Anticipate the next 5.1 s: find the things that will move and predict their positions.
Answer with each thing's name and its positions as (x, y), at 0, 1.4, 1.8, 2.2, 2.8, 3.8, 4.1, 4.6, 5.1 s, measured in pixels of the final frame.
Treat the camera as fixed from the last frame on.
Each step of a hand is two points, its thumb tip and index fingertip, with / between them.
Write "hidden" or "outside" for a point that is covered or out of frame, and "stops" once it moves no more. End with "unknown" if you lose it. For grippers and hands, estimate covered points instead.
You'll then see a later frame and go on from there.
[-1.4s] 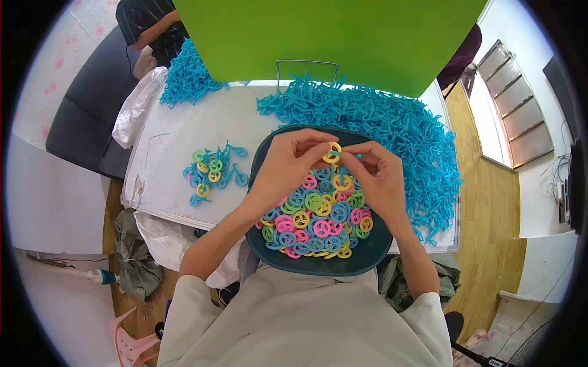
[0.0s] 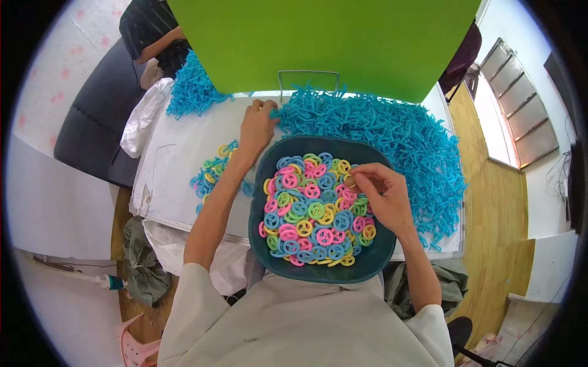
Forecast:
teal toy bicycle frame: hidden (360, 150) (353, 163) (351, 167) (353, 164) (356, 170) (358, 162) (351, 156) (359, 169)
pink toy wheel: hidden (322, 167) (330, 159) (325, 162) (334, 161) (344, 157) (340, 154) (334, 147) hidden
left hand: (275, 118)/(274, 108) (324, 175)/(327, 164) (333, 157)/(331, 152) (329, 156)/(329, 157) (337, 158)/(334, 156) (337, 159)/(346, 144) (334, 153)/(342, 139) (316, 167)/(318, 157) (330, 160)/(324, 156)
right hand: (359, 176)/(352, 171) (373, 149)/(368, 145) (358, 166)/(361, 158) (358, 168)/(360, 160) (353, 167)/(350, 158) (356, 163)/(352, 163) (351, 166)/(356, 162) (357, 165)/(350, 158) (364, 165)/(361, 173)

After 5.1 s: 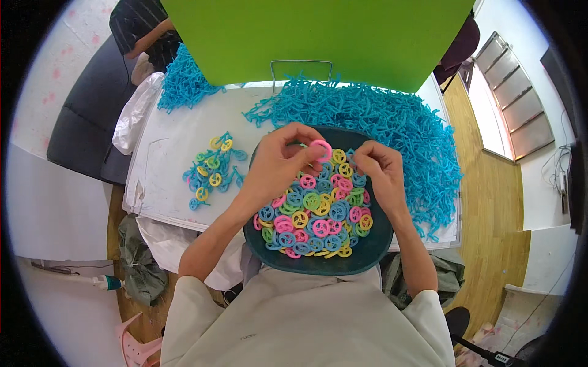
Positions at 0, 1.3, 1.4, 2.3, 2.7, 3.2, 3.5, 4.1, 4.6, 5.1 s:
teal toy bicycle frame: (354, 158) (350, 160) (346, 162) (349, 149) (352, 147) (350, 158) (348, 160) (298, 162) (216, 155) (219, 155)
pink toy wheel: hidden (363, 168) hidden hidden hidden (349, 182) (348, 181) (306, 182) (219, 168) (222, 166)
pink toy wheel: (321, 150) (326, 152) (324, 150) (331, 151) (336, 152) (332, 154) (330, 155) (277, 146) (207, 148) (214, 150)
left hand: (324, 149)/(317, 145) (329, 143)/(330, 151) (328, 143)/(328, 149) (327, 143)/(334, 138) (330, 146)/(338, 141) (328, 149)/(336, 145) (328, 148)/(336, 144) (278, 141)/(288, 134) (203, 146)/(208, 141) (252, 122)/(253, 112)
right hand: (358, 154)/(355, 162) (339, 169)/(344, 145) (340, 168)/(342, 150) (342, 156)/(344, 148) (347, 148)/(352, 146) (344, 150)/(353, 154) (342, 156)/(352, 159) (326, 175)/(320, 158) (335, 171)/(330, 166) (335, 170)/(330, 165)

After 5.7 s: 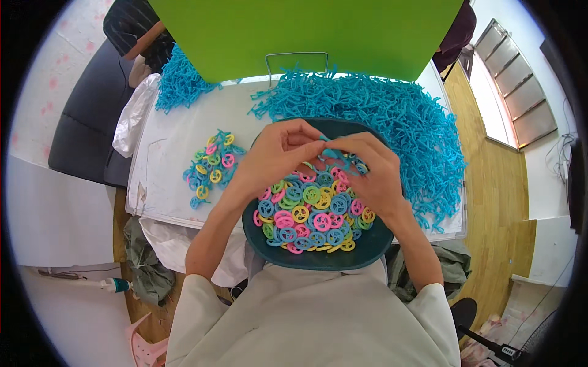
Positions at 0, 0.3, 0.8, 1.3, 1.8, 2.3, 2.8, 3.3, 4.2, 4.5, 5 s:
teal toy bicycle frame: (333, 150) (354, 142) (351, 152) (343, 159) (349, 153) (355, 142) (355, 134) (364, 133) (357, 147) (353, 153) (352, 151)
light blue toy wheel: hidden hidden (322, 144) (321, 150) (327, 147) (337, 144) (331, 139) (364, 151) hidden hidden (351, 175)
left hand: (323, 146)/(325, 142) (320, 170)/(322, 155) (318, 141)/(318, 137) (321, 148)/(320, 145) (324, 143)/(324, 143) (325, 141)/(340, 132) (325, 138)/(334, 126) (327, 143)/(328, 122) (334, 152)/(329, 145) (331, 152)/(324, 148) (330, 152)/(323, 148)
right hand: (339, 163)/(334, 140) (347, 147)/(345, 136) (348, 157)/(345, 149) (351, 164)/(343, 156) (346, 158)/(344, 152) (354, 143)/(346, 148) (348, 139)/(347, 134) (370, 125)/(357, 112) (344, 154)/(342, 144) (339, 161)/(340, 149) (338, 162)/(338, 147)

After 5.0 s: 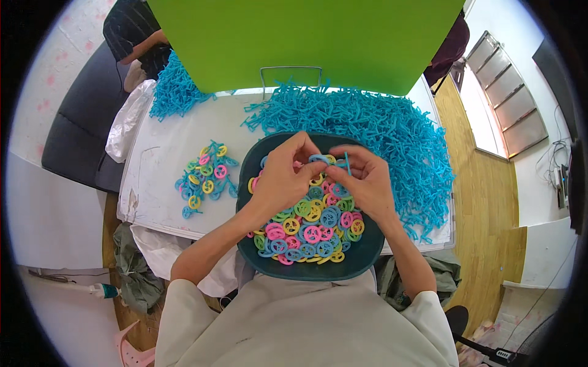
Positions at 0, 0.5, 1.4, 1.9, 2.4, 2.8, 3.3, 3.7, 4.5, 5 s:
teal toy bicycle frame: (343, 165) (343, 163) (340, 170) (341, 169) (334, 155) (203, 147) hidden hidden hidden hidden
light blue toy wheel: (319, 161) (326, 156) (327, 159) (329, 158) (321, 151) (199, 142) hidden hidden hidden hidden
teal toy bicycle frame: hidden hidden hidden hidden hidden hidden hidden (284, 138) (342, 158) (349, 162)
light blue toy wheel: hidden hidden hidden hidden hidden hidden hidden hidden (312, 153) (326, 162)
left hand: (321, 165)/(314, 161) (320, 155)/(328, 140) (322, 155)/(329, 146) (323, 156)/(330, 146) (317, 148)/(323, 139) (194, 135)/(199, 130) (242, 122)/(236, 119) (272, 134)/(270, 130) (307, 154)/(315, 148) (328, 160)/(329, 158)
right hand: (328, 175)/(329, 161) (339, 164)/(339, 156) (338, 164)/(337, 164) (339, 159)/(338, 164) (335, 160)/(335, 147) (329, 174)/(325, 164) (329, 175)/(326, 167) (343, 160)/(350, 135) (342, 163)/(340, 153) (343, 167)/(343, 157)

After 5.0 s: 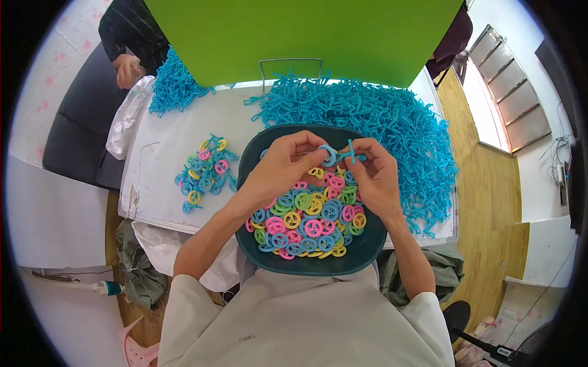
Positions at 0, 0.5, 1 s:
left hand: (329, 152)/(330, 151) (322, 152)/(323, 153) (315, 159)/(314, 156)
right hand: (344, 160)/(344, 149) (330, 167)/(334, 152) (330, 166)/(332, 145)

